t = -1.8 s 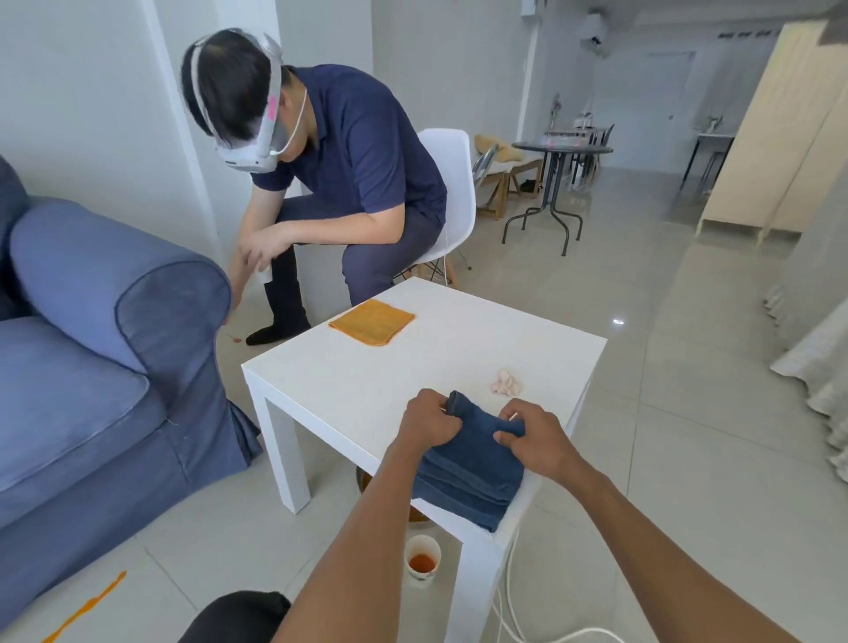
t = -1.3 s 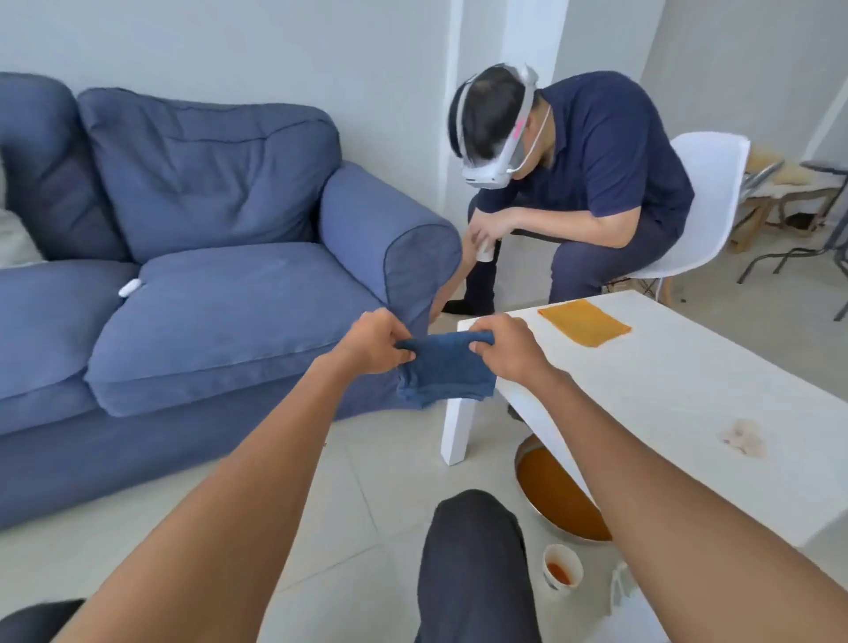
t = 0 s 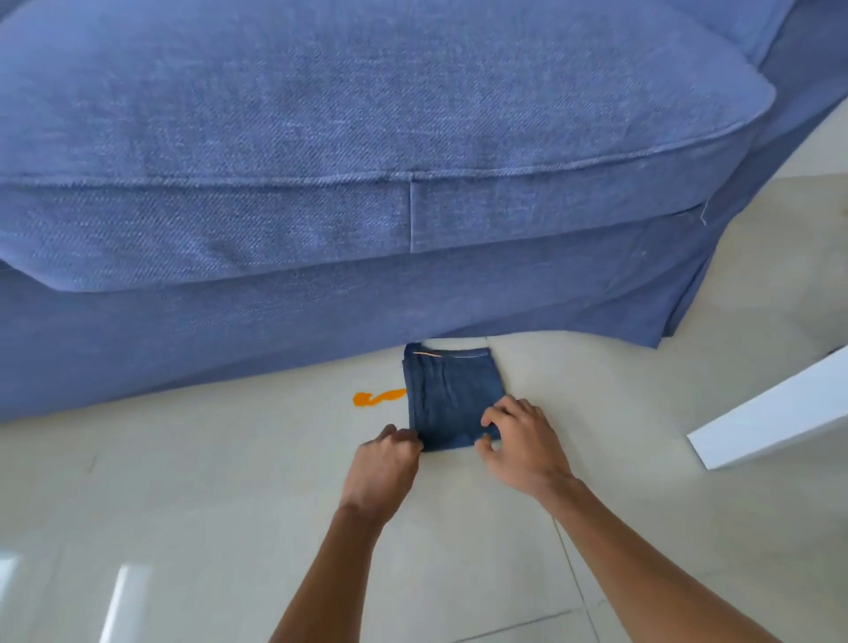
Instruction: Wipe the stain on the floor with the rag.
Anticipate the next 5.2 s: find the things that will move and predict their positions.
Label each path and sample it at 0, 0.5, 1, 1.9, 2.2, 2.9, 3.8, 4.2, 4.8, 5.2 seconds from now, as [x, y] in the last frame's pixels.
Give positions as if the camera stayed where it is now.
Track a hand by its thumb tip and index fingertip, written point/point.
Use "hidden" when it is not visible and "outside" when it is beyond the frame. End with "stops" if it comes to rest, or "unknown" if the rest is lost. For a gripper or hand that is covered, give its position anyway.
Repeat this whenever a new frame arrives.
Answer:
dark blue folded rag: [453, 395] [460, 396] [433, 398] [408, 402] [436, 396] [416, 414] [415, 430] [425, 432] [401, 473] [408, 515]
left hand: [392, 487]/[403, 478] [325, 460]/[298, 417] [323, 457]/[297, 414] [313, 454]/[294, 415] [314, 455]/[295, 415] [313, 454]/[295, 415] [305, 454]/[295, 416] [302, 453]/[294, 416] [296, 457]/[292, 419] [264, 522]/[260, 473]
right hand: [487, 438]/[487, 431] [421, 396]/[443, 362] [384, 400]/[407, 363] [371, 403]/[381, 369] [399, 386]/[417, 359] [373, 419]/[381, 383] [374, 448]/[372, 407] [384, 442]/[384, 404] [364, 502]/[351, 459] [371, 548]/[360, 498]

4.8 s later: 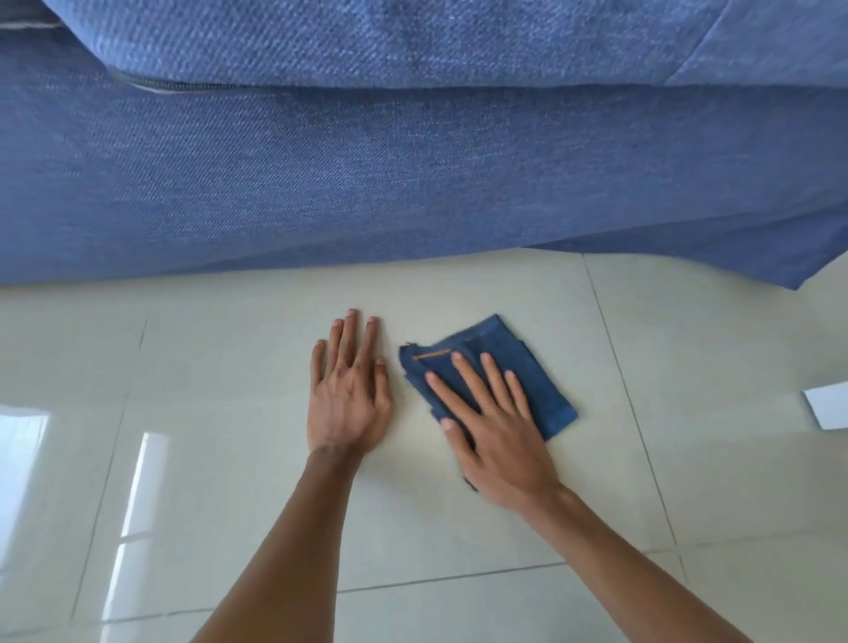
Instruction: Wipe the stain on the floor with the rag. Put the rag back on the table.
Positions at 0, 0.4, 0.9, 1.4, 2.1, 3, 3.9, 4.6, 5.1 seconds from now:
dark blue folded rag: [485, 394] [493, 439] [486, 392] [471, 429] [500, 357] [539, 472] [716, 502] hidden hidden
left hand: [373, 364]/[367, 321] [341, 427]/[334, 376] [342, 415]/[328, 370] [344, 417]/[327, 372] [351, 415]/[329, 369] [509, 501]/[494, 468] [591, 445]/[629, 385] unknown
right hand: [451, 420]/[439, 373] [459, 467]/[449, 416] [436, 390]/[452, 346] [424, 451]/[421, 398] [448, 362]/[457, 320] [551, 489]/[554, 440] [842, 422]/[787, 417] unknown

